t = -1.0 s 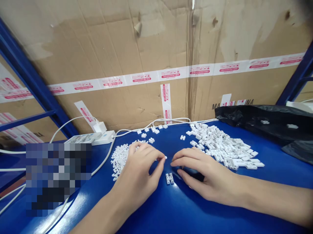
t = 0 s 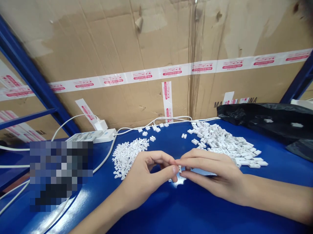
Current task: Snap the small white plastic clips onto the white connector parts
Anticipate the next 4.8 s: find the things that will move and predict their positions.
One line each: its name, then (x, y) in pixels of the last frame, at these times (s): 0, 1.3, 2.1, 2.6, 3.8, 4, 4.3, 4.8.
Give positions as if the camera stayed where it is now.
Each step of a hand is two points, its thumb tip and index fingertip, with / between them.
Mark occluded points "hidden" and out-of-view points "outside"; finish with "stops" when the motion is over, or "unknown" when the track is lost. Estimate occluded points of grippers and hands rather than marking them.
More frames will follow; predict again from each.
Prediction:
white plastic connector: (173, 178) (172, 176) (174, 177) (175, 175) (175, 168) stops
small white plastic clip: (179, 168) (176, 176) hidden hidden hidden hidden hidden hidden
left hand: (180, 167)/(180, 173) (172, 181)/(171, 179) (176, 183)/(173, 181) (178, 180)/(174, 178) (155, 156)/(156, 161) (157, 156)/(158, 162) (162, 153)/(163, 157) (165, 170)/(170, 167)
right hand: (187, 174)/(175, 166) (181, 180)/(173, 178) (183, 182)/(171, 177) (183, 179)/(173, 175) (181, 172)/(177, 170) stops

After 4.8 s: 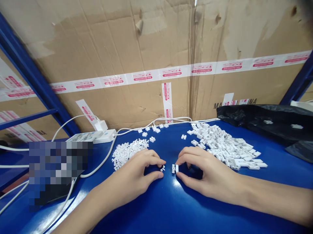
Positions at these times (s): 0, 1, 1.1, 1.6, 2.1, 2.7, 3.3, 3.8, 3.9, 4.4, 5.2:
small white plastic clip: (163, 168) (168, 169) (168, 167) (171, 162) (173, 165) (173, 164) (176, 166) (174, 166) (174, 166) (174, 166) hidden
left hand: (164, 171)/(169, 168) (167, 169)/(169, 175) (167, 168)/(168, 173) (171, 165)/(174, 168) (173, 165)/(182, 164) (173, 165)/(179, 163) (173, 168)/(179, 171) (177, 176)/(179, 173) (177, 180)/(178, 172) (178, 182)/(176, 177) (176, 181)/(179, 172)
right hand: (180, 173)/(178, 171) (181, 174)/(177, 171) (181, 174)/(177, 170) (180, 174)/(178, 172) (179, 174)/(178, 172) (178, 173)/(178, 172) (178, 173)/(179, 174) (179, 174)/(179, 174) (178, 174)/(179, 174) (178, 174)/(179, 174) (181, 170)/(184, 170)

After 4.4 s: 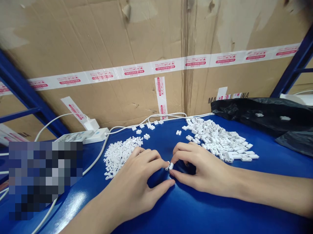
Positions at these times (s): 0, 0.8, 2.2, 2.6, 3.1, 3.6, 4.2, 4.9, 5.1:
white plastic connector: (179, 133) (179, 133) (176, 133) (169, 137) (173, 160) (172, 168) (172, 169) (172, 169) (171, 167)
small white plastic clip: hidden hidden hidden hidden hidden (159, 159) (167, 161) (170, 158) (170, 158)
left hand: (172, 179)/(170, 174) (170, 178)/(173, 169) (147, 151)/(143, 140) (145, 149)/(147, 143) (140, 150)/(148, 151) (159, 159)/(163, 159) (165, 160)/(171, 162) (172, 175)/(174, 150) (170, 170)/(173, 151)
right hand: (172, 171)/(174, 171) (175, 166)/(178, 166) (174, 158)/(169, 139) (174, 158)/(166, 140) (173, 164)/(166, 158) (172, 173)/(164, 170) (171, 164)/(166, 167) (175, 161)/(175, 167) (175, 162)/(176, 168)

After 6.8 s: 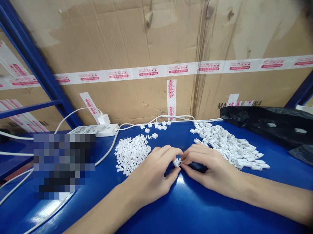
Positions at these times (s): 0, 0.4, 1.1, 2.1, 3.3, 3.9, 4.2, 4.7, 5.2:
left hand: (176, 168)/(185, 160) (176, 166)/(188, 161) (178, 170)/(186, 164) (178, 161)/(181, 156) (151, 148)/(150, 147) (148, 142)/(150, 145) (147, 142)/(148, 145) (169, 152)/(173, 155) (176, 159)/(183, 158)
right hand: (185, 163)/(186, 171) (184, 164)/(185, 171) (184, 164)/(180, 169) (185, 160)/(180, 161) (180, 165)/(177, 162) (180, 166)/(177, 163) (181, 167)/(177, 164) (181, 166)/(179, 163) (182, 164)/(179, 161)

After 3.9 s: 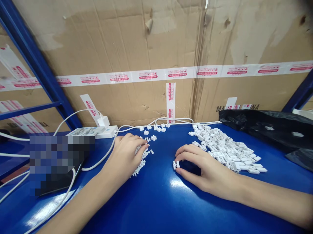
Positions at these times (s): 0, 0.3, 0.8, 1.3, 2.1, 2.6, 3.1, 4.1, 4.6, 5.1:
small white plastic clip: hidden hidden (168, 158) (173, 161) (175, 166) (174, 165) hidden hidden hidden hidden
left hand: (147, 144)/(148, 147) (145, 145)/(147, 147) (167, 155)/(171, 158) (174, 162)/(181, 161) (176, 165)/(180, 169) (177, 169)/(180, 168) (174, 169)/(175, 173) (167, 155)/(168, 154) (159, 149)/(159, 154) (141, 139)/(143, 134)
right hand: (178, 169)/(175, 166) (179, 170)/(175, 167) (179, 168)/(177, 166) (180, 167)/(177, 164) (180, 170)/(181, 170) (182, 172)/(177, 170) (182, 170)/(175, 167) (183, 163)/(187, 172) (182, 171)/(184, 178) (182, 170)/(171, 166)

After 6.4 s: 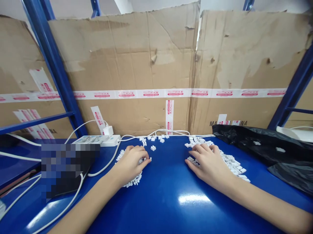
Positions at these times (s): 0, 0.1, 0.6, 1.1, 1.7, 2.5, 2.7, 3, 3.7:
white plastic connector: (190, 159) (189, 160) (178, 174) (179, 176) (178, 174) (180, 172) (178, 170) (178, 171) (177, 176)
left hand: (151, 159)/(149, 162) (151, 158)/(149, 162) (149, 153)/(147, 157) (150, 153)/(148, 154) (148, 153)/(144, 157) (149, 151)/(146, 152) (148, 151)/(146, 153) (147, 151)/(146, 152) (149, 150)/(144, 150)
right hand: (188, 158)/(189, 158) (189, 158)/(190, 161) (178, 179)/(173, 176) (178, 180)/(174, 178) (178, 180)/(174, 176) (180, 177)/(173, 172) (181, 174)/(172, 170) (180, 176)/(171, 169) (179, 184)/(173, 176)

